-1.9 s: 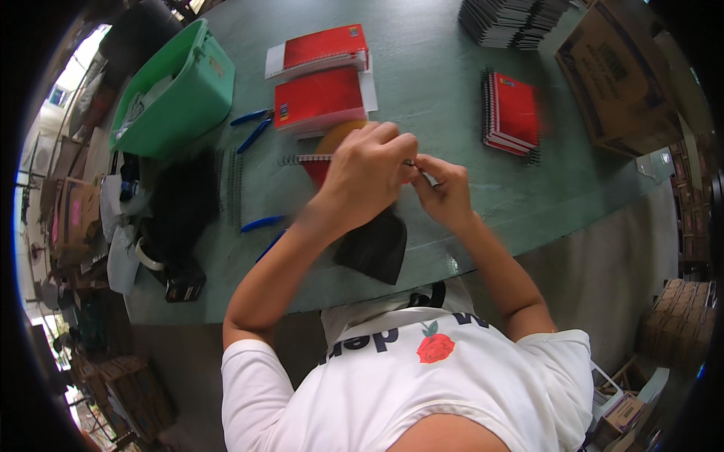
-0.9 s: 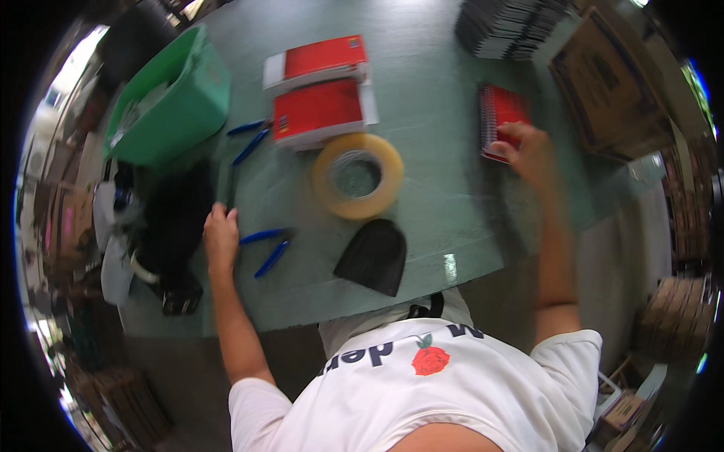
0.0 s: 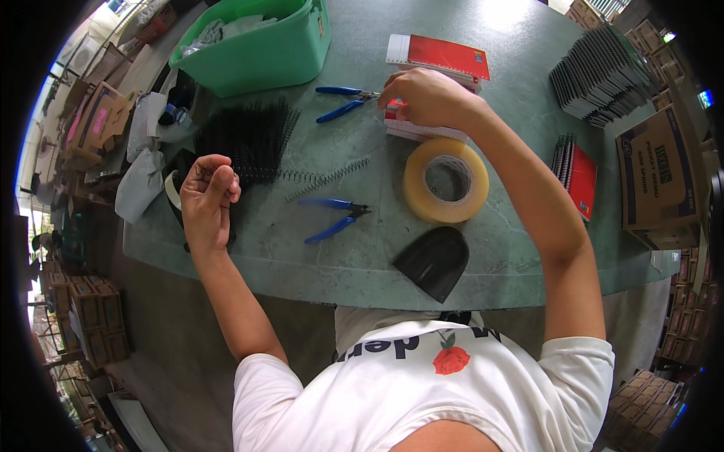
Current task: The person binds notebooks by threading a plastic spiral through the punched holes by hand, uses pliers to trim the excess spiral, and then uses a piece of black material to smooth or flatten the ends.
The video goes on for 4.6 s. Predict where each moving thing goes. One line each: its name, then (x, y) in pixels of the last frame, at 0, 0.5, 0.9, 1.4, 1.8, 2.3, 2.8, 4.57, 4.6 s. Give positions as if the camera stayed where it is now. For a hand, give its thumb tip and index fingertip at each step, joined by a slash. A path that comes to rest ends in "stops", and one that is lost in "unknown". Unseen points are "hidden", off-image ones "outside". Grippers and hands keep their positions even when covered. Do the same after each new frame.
red notebook: (428, 111) (516, 67) (451, 185) (452, 181) (454, 183) (455, 190) (454, 192) (470, 193) (461, 192)
black rounded rubber piece: (434, 262) (434, 262) (434, 262) (434, 262) (434, 262) (434, 262) (434, 262) (456, 225) (457, 248)
black plastic spiral coil: (271, 174) (380, 225) (387, 193) (382, 200) (383, 185) (374, 193) (364, 187) (409, 174) (409, 174)
left hand: (222, 164)/(225, 163) (418, 165)/(417, 169) (427, 186)/(419, 170) (416, 183)/(404, 167) (397, 185)/(392, 157) (407, 181)/(393, 180) (416, 194)/(401, 176) (448, 205)/(455, 188) (450, 221)/(456, 205)
right hand: (403, 113)/(383, 104) (533, 88)/(535, 52) (487, 195)/(491, 171) (456, 190)/(457, 173) (463, 194)/(458, 172) (464, 197)/(459, 178) (462, 198)/(459, 178) stops

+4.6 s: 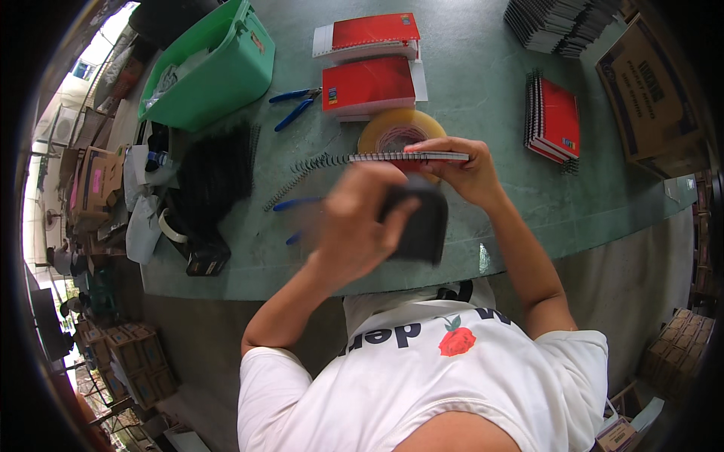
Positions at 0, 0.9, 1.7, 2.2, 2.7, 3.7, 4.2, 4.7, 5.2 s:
red notebook: (416, 162) (405, 185) (412, 179) (419, 151) (446, 160) (420, 165) (419, 168) (422, 167) (407, 169)
black rounded rubber piece: (412, 220) (364, 200) (334, 122) (404, 187) (411, 171) (425, 253) stops
black plastic spiral coil: (356, 158) hidden (361, 185) (348, 143) (350, 155) (384, 163) (386, 169) (393, 169) (397, 165)
left hand: (400, 195)/(397, 177) (368, 172)/(365, 161) (298, 75)/(293, 52) (386, 169)/(397, 140) (395, 148)/(400, 124) (421, 171)/(418, 156) (421, 174)/(417, 149) (430, 175)/(419, 150) (450, 174)/(443, 154)
right hand: (423, 169)/(414, 146) (423, 203)/(415, 193) (431, 182)/(423, 167) (429, 167)/(420, 148) (434, 173)/(420, 155) (434, 170)/(426, 153) (437, 172)/(428, 154) (445, 169)/(437, 151) (448, 172)/(446, 160)

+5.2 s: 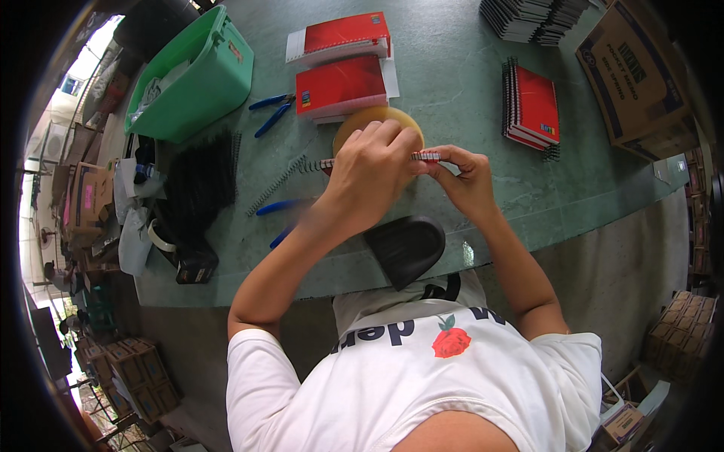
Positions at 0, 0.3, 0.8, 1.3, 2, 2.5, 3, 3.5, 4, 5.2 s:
red notebook: (382, 166) (367, 167) (476, 106) (518, 87) (539, 102) stops
red notebook: (340, 85) (340, 85) (340, 85) (340, 85) (340, 85) (340, 85) (335, 86) (334, 85) (386, 119) (379, 143)
black plastic spiral coil: (369, 162) (363, 158) (472, 95) (550, 97) hidden hidden hidden hidden hidden hidden
black plastic spiral coil: (276, 184) (276, 184) (276, 184) (276, 184) (237, 194) (206, 203) (218, 203) (271, 195) (323, 189) (299, 184)
left hand: (423, 167)/(414, 147) (433, 165)/(435, 150) (378, 164)/(365, 94) (403, 169)/(415, 129) (244, 214)/(241, 207) (205, 196)/(202, 192) (217, 204)/(214, 198) (236, 185)/(248, 176) (351, 136)/(353, 129) (324, 161)/(320, 154)
right hand: (424, 166)/(421, 154) (428, 165)/(426, 153) (505, 121)/(500, 105) (529, 76)/(520, 68) (555, 88)/(564, 67) (323, 113)/(301, 104) (324, 107)/(301, 102) (331, 77)/(305, 74) (434, 124)/(431, 97) (391, 149)/(384, 129)

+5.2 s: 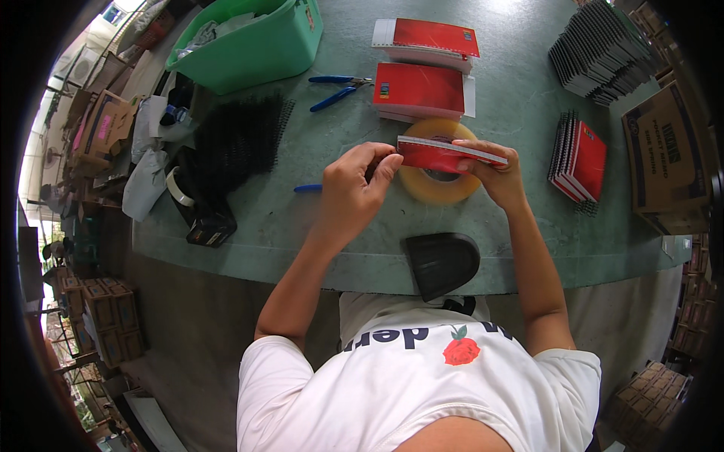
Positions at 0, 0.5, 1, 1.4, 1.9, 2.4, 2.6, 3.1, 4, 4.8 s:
red notebook: (447, 155) (451, 166) (450, 162) (448, 160) (454, 162) (464, 160) (464, 164) (454, 164) (436, 164) (432, 158)
black rounded rubber piece: (441, 263) (441, 263) (447, 264) (410, 202) (417, 195) (441, 185) (435, 155) (467, 176) (450, 248) (450, 248)
black plastic spiral coil: (371, 173) (357, 172) (366, 170) (372, 156) (373, 136) (408, 137) (406, 142) (402, 153) (455, 152) (457, 150)
left hand: (399, 157)/(391, 148) (400, 164)/(384, 151) (450, 254)/(459, 236) (392, 179)/(398, 159) (404, 174)/(419, 160) (429, 163)/(439, 144) (433, 158)/(452, 135) (460, 174)/(476, 155) (496, 180)/(503, 164) (493, 180)/(496, 171)
right hand: (456, 164)/(454, 143) (458, 171)/(454, 152) (460, 169)/(455, 151) (459, 167)/(455, 150) (460, 170)/(455, 153) (460, 172)/(455, 151) (463, 175)/(456, 151) (461, 185)/(449, 160) (473, 181)/(464, 176) (474, 178)/(464, 167)

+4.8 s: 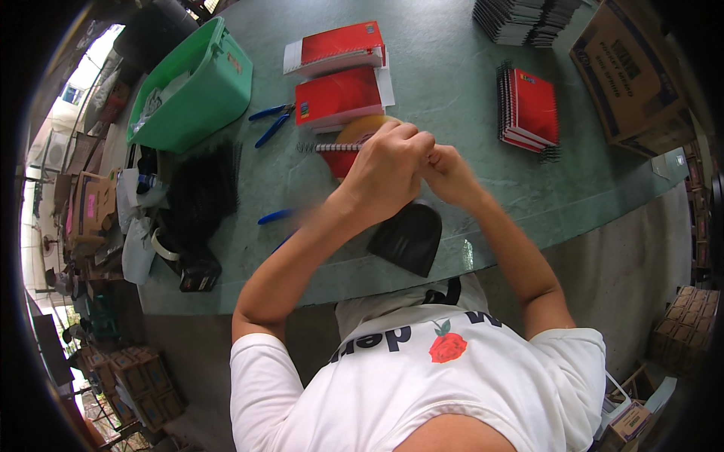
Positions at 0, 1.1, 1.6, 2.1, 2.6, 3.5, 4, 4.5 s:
red notebook: (360, 159) (529, 109) (532, 104) stops
red notebook: (337, 95) (337, 95) (337, 95) (334, 96) (336, 99) (378, 159) stops
black plastic spiral coil: hidden hidden (222, 198) (217, 219) (211, 227) (313, 203) (301, 208) hidden
left hand: (423, 160)/(422, 150) (238, 200)/(227, 206) (223, 194)/(217, 195) (177, 209)/(179, 198) (179, 209)/(185, 196) (347, 162)/(339, 153) (317, 178)/(314, 172) (330, 180)/(333, 166)
right hand: (412, 165)/(399, 156) (483, 104)/(488, 82) (317, 125)/(302, 120) (312, 119)/(301, 118) (317, 109)/(302, 105) (415, 149)/(410, 121) (391, 168)/(384, 151) (391, 162)/(384, 143)

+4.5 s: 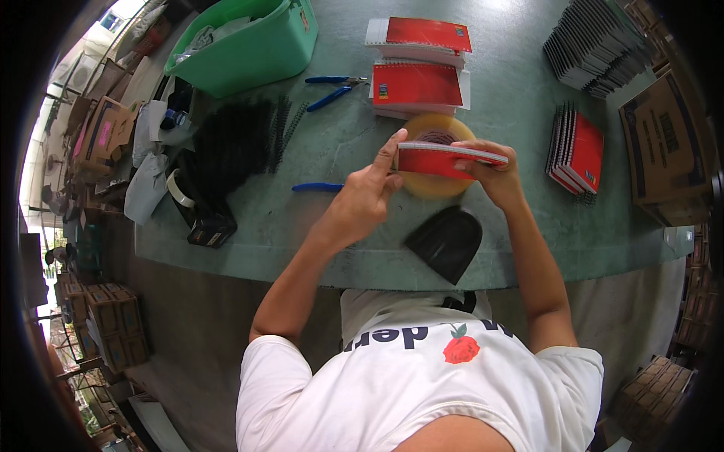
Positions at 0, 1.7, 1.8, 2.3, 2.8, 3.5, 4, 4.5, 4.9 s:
black rounded rubber piece: (446, 243) (416, 219) (410, 207) (382, 237) (382, 237) (386, 243) (374, 245) (401, 219) (384, 143)
black plastic spiral coil: hidden (364, 143) (369, 143) (367, 150) (366, 152) (362, 155) (352, 157) (360, 142) hidden
left hand: (396, 164)/(397, 151) (404, 236)/(426, 208) (400, 189)/(403, 162) (391, 161)/(387, 142) (398, 151)/(381, 146) (400, 251)/(419, 226) (378, 246)/(387, 220) (383, 203)/(405, 180) (383, 151)/(393, 127)
right hand: (453, 164)/(450, 144) (457, 163)/(451, 148) (462, 163)/(454, 145) (421, 157)/(417, 142) (419, 157)/(414, 140) (410, 147)/(409, 136) (410, 145)/(415, 138) (466, 160)/(464, 143) (456, 159)/(451, 136)

